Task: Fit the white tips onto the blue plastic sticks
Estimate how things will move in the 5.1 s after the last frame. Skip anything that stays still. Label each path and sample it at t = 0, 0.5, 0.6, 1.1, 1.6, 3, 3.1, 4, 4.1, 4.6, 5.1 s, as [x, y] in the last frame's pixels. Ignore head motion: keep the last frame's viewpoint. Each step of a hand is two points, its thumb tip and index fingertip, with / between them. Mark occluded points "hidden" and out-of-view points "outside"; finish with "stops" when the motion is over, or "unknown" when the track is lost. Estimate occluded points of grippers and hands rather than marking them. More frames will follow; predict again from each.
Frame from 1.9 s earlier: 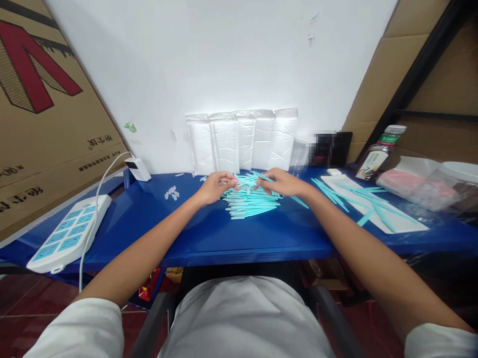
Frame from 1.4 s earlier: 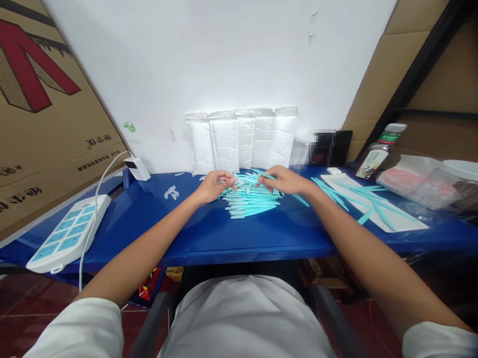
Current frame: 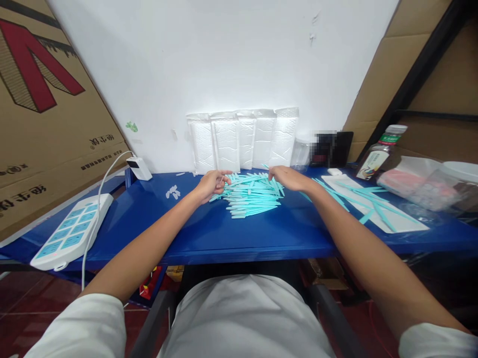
blue plastic stick: hidden [265, 169] [264, 171] [263, 168] [262, 172] [258, 177] [258, 177] [273, 163] [273, 163] [264, 169] [264, 171]
left hand: [226, 178]/[233, 173] [230, 171]/[231, 177] [226, 170]/[230, 179] [232, 170]/[233, 169] [235, 171]/[233, 176] [241, 178]/[240, 175] [242, 178]/[241, 176] [232, 176]/[233, 173] [227, 178]/[231, 169] [229, 182]/[228, 168] [219, 207]/[221, 202]
right hand: [271, 168]/[270, 181] [263, 170]/[268, 183] [262, 170]/[268, 184] [265, 171]/[262, 178] [262, 171]/[260, 180] [255, 181]/[251, 190] [255, 182]/[251, 191] [270, 164]/[270, 174] [270, 163]/[270, 175] [263, 167]/[264, 182] [262, 169]/[263, 184]

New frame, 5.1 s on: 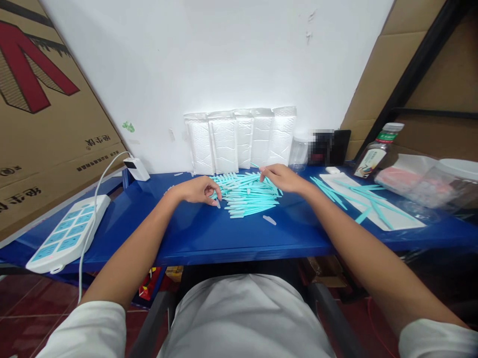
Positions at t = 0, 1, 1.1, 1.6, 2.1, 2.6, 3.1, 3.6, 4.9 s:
blue plastic stick: [262, 170] [261, 172] [260, 173] [257, 177] [256, 177] [256, 177] [251, 178] [237, 169] [222, 179]
left hand: [217, 207]/[219, 202] [227, 172]/[229, 166] [227, 169]/[227, 167] [228, 169]/[226, 172] [234, 172]/[229, 174] [236, 174]/[231, 177] [239, 175]/[233, 178] [226, 168]/[221, 172] [230, 179]/[226, 178]
right hand: [260, 169]/[261, 183] [261, 170]/[258, 186] [261, 174]/[257, 186] [254, 181]/[251, 190] [253, 181]/[251, 189] [252, 181]/[251, 189] [253, 169]/[258, 188] [303, 130]/[277, 145] [285, 146]/[283, 156]

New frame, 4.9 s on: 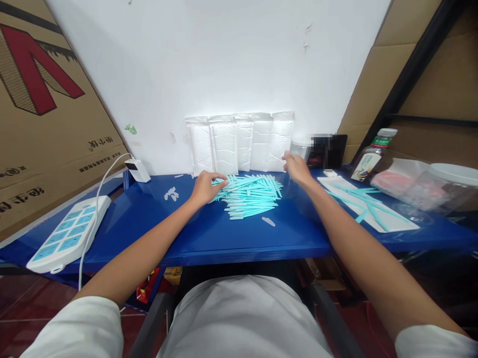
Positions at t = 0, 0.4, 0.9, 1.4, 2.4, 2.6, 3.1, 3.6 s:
blue plastic stick: hidden [281, 160] [279, 158] [269, 163] [250, 182] [250, 182] [243, 178] hidden
translucent white tip: [268, 222] [269, 222] [263, 192] [226, 173] [239, 184] [240, 183] [232, 179] hidden
left hand: [230, 181]/[227, 181] [271, 228]/[276, 222] [258, 200]/[267, 195] [229, 173]/[227, 173] [242, 185]/[240, 183] [243, 185]/[240, 183] [233, 176]/[231, 177] [191, 180]/[174, 172]
right hand: [284, 150]/[282, 160] [278, 157]/[273, 164] [275, 156]/[271, 162] [267, 164]/[268, 166] [247, 187]/[247, 184] [246, 186]/[248, 184] [251, 180]/[250, 180] [276, 165]/[275, 167]

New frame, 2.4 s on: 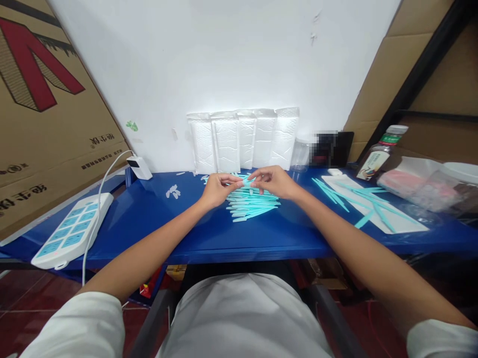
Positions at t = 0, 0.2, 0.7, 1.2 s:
left hand: [245, 183]/[242, 182] [245, 183]/[243, 181] [236, 174]/[233, 175] [193, 177]/[176, 170]
right hand: [250, 185]/[250, 182] [248, 184]/[250, 183] [254, 178]/[253, 178] [279, 163]/[278, 165]

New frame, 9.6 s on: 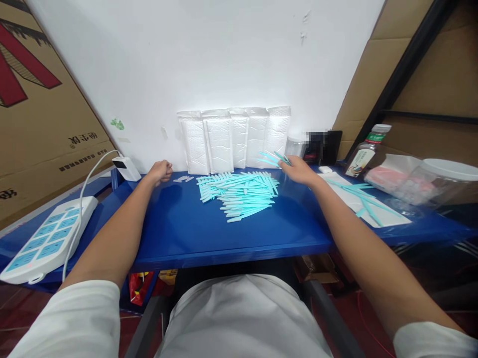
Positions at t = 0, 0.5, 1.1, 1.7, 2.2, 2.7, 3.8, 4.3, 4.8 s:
bunch of white tips: [165, 170] [172, 171] [175, 177] [178, 177] [170, 177] [170, 177] [173, 172] [176, 177] [179, 178]
left hand: [173, 163]/[169, 168] [186, 170]/[179, 172] [191, 182]/[182, 178] [195, 182]/[183, 182] [188, 180]/[176, 181] [185, 178]/[175, 180] [184, 163]/[182, 174] [198, 177]/[182, 182] [198, 178]/[184, 182]

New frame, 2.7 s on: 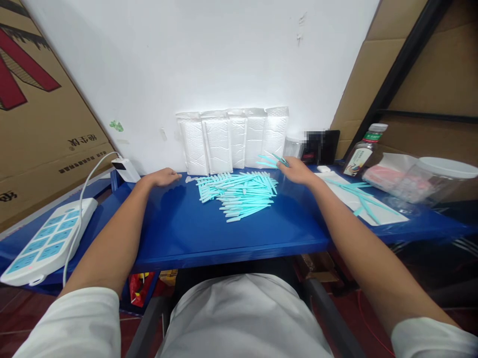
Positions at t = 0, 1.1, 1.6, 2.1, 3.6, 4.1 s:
bunch of white tips: [169, 178] [172, 173] [176, 178] [178, 179] [174, 166] [172, 167]
left hand: [184, 179]/[174, 181] [183, 164]/[181, 175] [197, 177]/[182, 183] [197, 178]/[184, 183] [182, 156]/[180, 163] [177, 155]/[176, 160]

